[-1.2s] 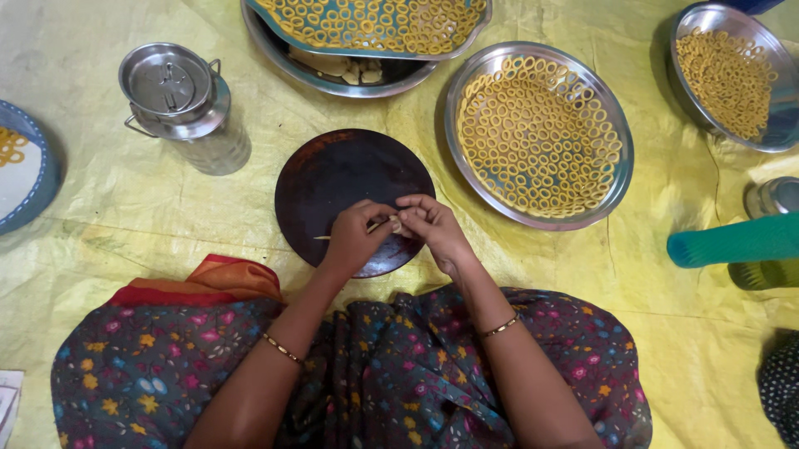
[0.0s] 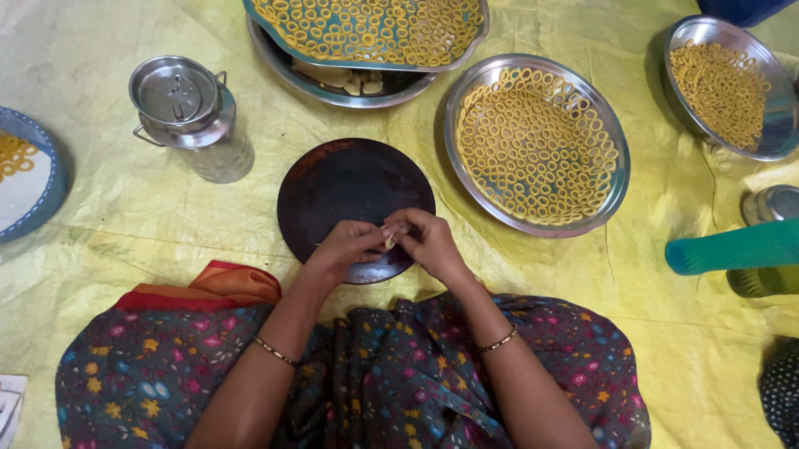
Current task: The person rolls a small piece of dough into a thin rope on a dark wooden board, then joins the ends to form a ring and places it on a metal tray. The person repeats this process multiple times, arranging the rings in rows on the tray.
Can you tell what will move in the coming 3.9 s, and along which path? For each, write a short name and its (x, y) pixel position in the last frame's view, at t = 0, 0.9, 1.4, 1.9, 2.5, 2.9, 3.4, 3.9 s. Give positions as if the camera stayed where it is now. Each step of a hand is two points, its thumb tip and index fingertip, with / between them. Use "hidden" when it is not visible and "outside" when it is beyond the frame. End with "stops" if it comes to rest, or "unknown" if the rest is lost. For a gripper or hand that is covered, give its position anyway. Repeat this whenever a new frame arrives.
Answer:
thin dough rope: (388, 242) (371, 238) (390, 253) (406, 270) (411, 256) (410, 246) (409, 233) (403, 234)
small dough ring: (390, 238) (379, 224) (368, 241) (377, 247) (383, 243) (385, 243) (379, 236) (380, 255)
left hand: (388, 230)/(386, 243) (370, 224)/(375, 223) (369, 253)/(369, 243) (363, 241)/(373, 244) (373, 239)/(379, 242) (379, 234)/(384, 238) (381, 247)/(381, 239) (381, 265)/(376, 255)
right hand: (397, 235)/(390, 223) (399, 239)/(395, 226) (417, 279)/(415, 269) (423, 322)/(410, 313) (422, 319)/(411, 305) (408, 308)/(396, 296) (448, 262)/(445, 254) (496, 205)/(495, 198)

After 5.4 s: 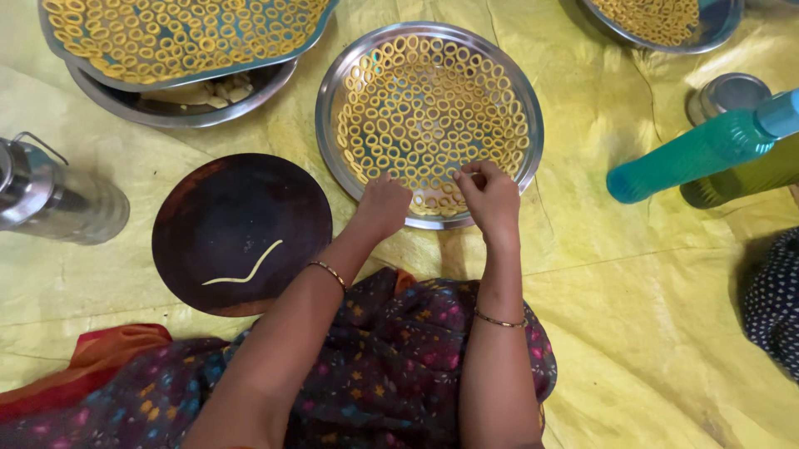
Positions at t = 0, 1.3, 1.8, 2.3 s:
left hand: (401, 206)/(402, 203) (395, 200)/(401, 200) (324, 246)/(324, 238) (7, 402)/outside
right hand: (456, 174)/(466, 172) (450, 171)/(455, 172) (443, 172)/(445, 171) (422, 199)/(429, 190)

